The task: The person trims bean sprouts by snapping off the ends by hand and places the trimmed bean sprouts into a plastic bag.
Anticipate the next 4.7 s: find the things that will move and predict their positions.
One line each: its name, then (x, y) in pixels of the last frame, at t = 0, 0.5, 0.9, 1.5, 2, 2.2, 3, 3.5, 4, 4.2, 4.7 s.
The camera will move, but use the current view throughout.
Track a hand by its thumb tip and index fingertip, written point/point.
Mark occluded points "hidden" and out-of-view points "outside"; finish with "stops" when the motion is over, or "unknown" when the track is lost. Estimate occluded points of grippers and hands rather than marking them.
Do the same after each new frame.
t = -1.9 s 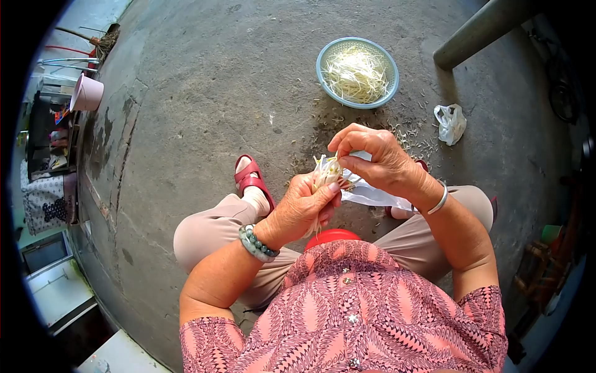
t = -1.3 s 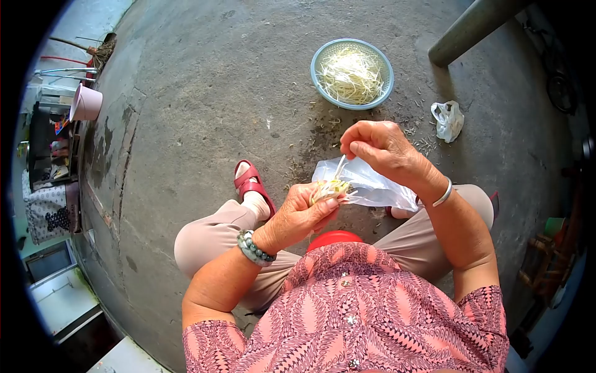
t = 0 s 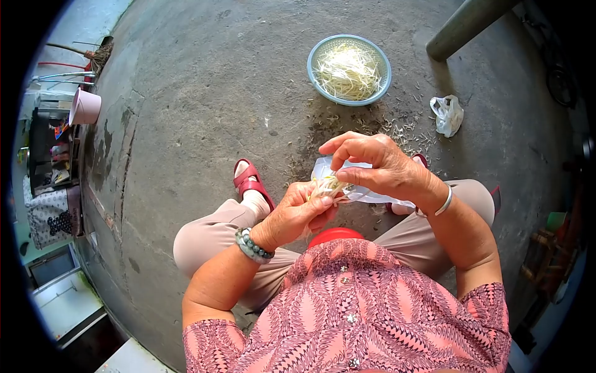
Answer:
bunch of bean sprouts: (328, 188) (332, 192) (333, 192) (334, 189) (332, 191) (333, 188) (328, 184) (320, 186) (325, 179) (326, 177) (309, 180)
left hand: (330, 197)/(344, 198) (333, 202)/(345, 203) (337, 203)/(347, 205) (334, 200)/(346, 201) (338, 201)/(346, 202) (338, 198)/(345, 202) (338, 191)/(337, 203) (336, 185)/(331, 204) (339, 189)/(335, 206) (334, 187)/(338, 196) (312, 183)/(329, 179)
right hand: (342, 176)/(337, 169) (346, 176)/(342, 174) (347, 176)/(346, 172) (354, 158)/(351, 160) (347, 179)/(347, 172) (352, 176)/(354, 173) (342, 179)/(336, 164) (333, 183)/(329, 173) (330, 191)/(330, 181) (337, 141)/(344, 139) (339, 144)/(337, 136)

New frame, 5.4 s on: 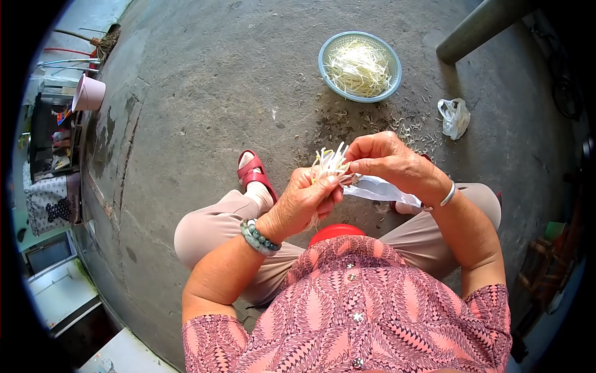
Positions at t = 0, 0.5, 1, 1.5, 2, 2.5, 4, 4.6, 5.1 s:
left hand: (334, 177)/(347, 184) (332, 172)/(345, 173) (335, 175)/(343, 175) (343, 181)/(347, 179) (337, 179)/(344, 177) (338, 179)/(346, 179) (341, 178)/(344, 182) (337, 174)/(343, 175) (325, 167)/(341, 168)
right hand: (351, 167)/(345, 169) (356, 164)/(355, 165) (362, 144)/(361, 139) (356, 172)/(354, 176) (366, 153)/(363, 162) (361, 171)/(360, 173) (351, 173)/(352, 166) (357, 132)/(363, 133) (351, 119)/(323, 128)

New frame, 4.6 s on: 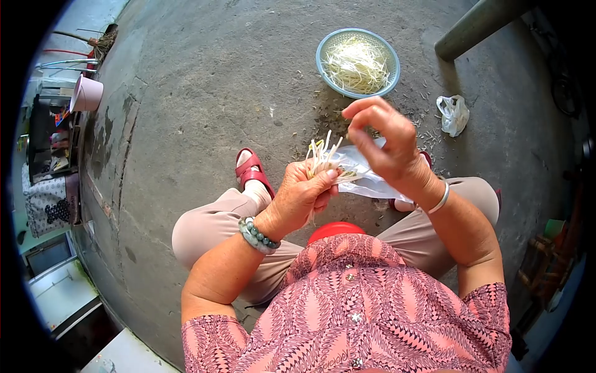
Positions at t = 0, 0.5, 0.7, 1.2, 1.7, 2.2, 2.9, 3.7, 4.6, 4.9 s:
bunch of bean sprouts: (324, 164) (321, 171) (327, 174) (301, 151) (320, 142) (324, 146) (312, 143) (322, 149) (301, 133) (297, 133)
left hand: (335, 172)/(341, 173) (322, 165)/(339, 166) (328, 166)/(346, 168) (295, 140)/(314, 131) (317, 133)/(336, 126) (326, 138)/(335, 126) (315, 134)/(329, 125) (331, 142)/(340, 133) (304, 125)/(310, 116) (302, 123)/(305, 114)
right hand: (355, 129)/(361, 129) (349, 115)/(320, 125) (342, 120)/(314, 128) (337, 161)/(333, 148) (342, 164)/(340, 162) (354, 151)/(360, 148) (334, 153)/(336, 141) (336, 127)/(335, 119) (346, 158)/(342, 164) (346, 145)/(340, 147)

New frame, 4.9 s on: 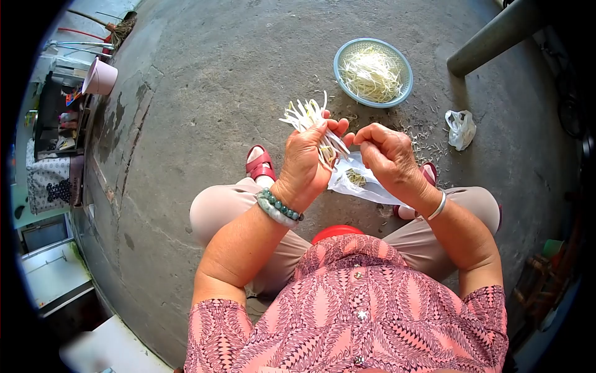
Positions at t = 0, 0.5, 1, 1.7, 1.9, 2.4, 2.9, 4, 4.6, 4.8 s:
bunch of bean sprouts: (318, 130) (321, 130) (314, 128) (308, 124) (309, 124) (311, 126) (307, 126) (307, 124) (306, 125) (292, 126)
left hand: (323, 121)/(326, 113) (325, 123)/(330, 113) (316, 118)/(323, 109) (307, 112)/(316, 105) (308, 113)/(318, 105) (310, 116)/(318, 107) (304, 115)/(312, 105) (308, 113)/(314, 105) (306, 115)/(313, 107) (289, 112)/(297, 104)
right hand: (363, 144)/(358, 146) (352, 148)/(350, 152) (360, 132)/(359, 140) (331, 154)/(332, 158) (330, 157)/(333, 156) (343, 150)/(340, 154) (345, 143)/(341, 150) (334, 150)/(336, 154) (344, 145)/(344, 151) (338, 136)/(337, 145)

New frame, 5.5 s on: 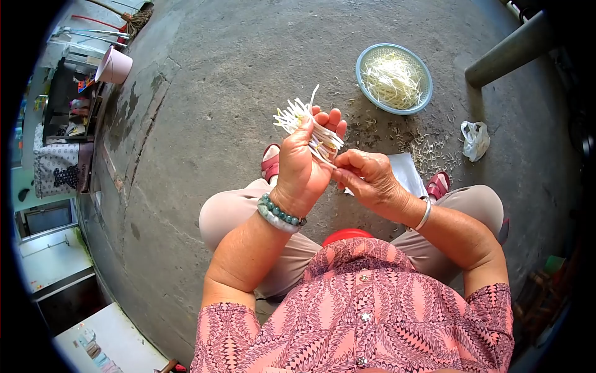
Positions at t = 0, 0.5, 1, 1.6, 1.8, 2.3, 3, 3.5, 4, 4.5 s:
bunch of bean sprouts: (310, 130) (315, 130) (317, 131) (353, 172) (370, 188) (379, 192) (380, 189) (377, 183) (368, 176) (370, 175)
left hand: (304, 115)/(315, 111) (312, 118)/(321, 113) (318, 119)/(330, 113) (359, 176)/(373, 170) (379, 193)/(390, 189) (377, 182)/(402, 182) (368, 173)/(395, 173) (369, 169)/(395, 169) (365, 166)/(389, 169) (362, 162)/(385, 161)
right hand: (335, 174)/(338, 170) (351, 161)/(349, 169) (338, 177)/(345, 186) (386, 160)/(362, 155) (395, 154)/(367, 160) (402, 165)/(380, 168) (394, 190)/(379, 165) (394, 176)/(411, 143) (379, 187)/(385, 175) (390, 179)/(392, 179)

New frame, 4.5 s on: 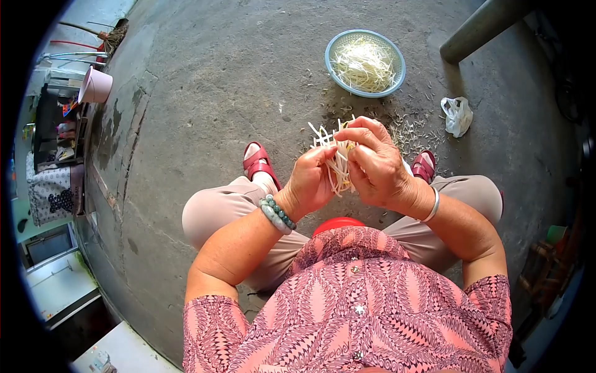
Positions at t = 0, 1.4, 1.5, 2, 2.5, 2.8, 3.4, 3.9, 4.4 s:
bunch of bean sprouts: (337, 157) (336, 153) (338, 153) (352, 135) (378, 56) hidden hidden hidden hidden
large translucent white plastic bag: (406, 168) (406, 168) (406, 168) (406, 168) (406, 168) (406, 168) (416, 114) (416, 122) (424, 115)
left hand: (328, 145)/(352, 141) (344, 154)/(354, 140) (346, 156)/(356, 141) (359, 136)/(366, 122) (380, 48)/(379, 54) (366, 109)/(358, 106) (356, 136)/(355, 131) (361, 155)/(362, 149) (369, 139)/(366, 133)
right hand: (354, 158)/(356, 157) (370, 162)/(366, 154) (377, 154)/(375, 145) (466, 127)/(459, 123) (439, 132)/(434, 133) (406, 165)/(393, 147) (421, 127)/(419, 130) (443, 128)/(431, 122) (461, 121)/(445, 114)

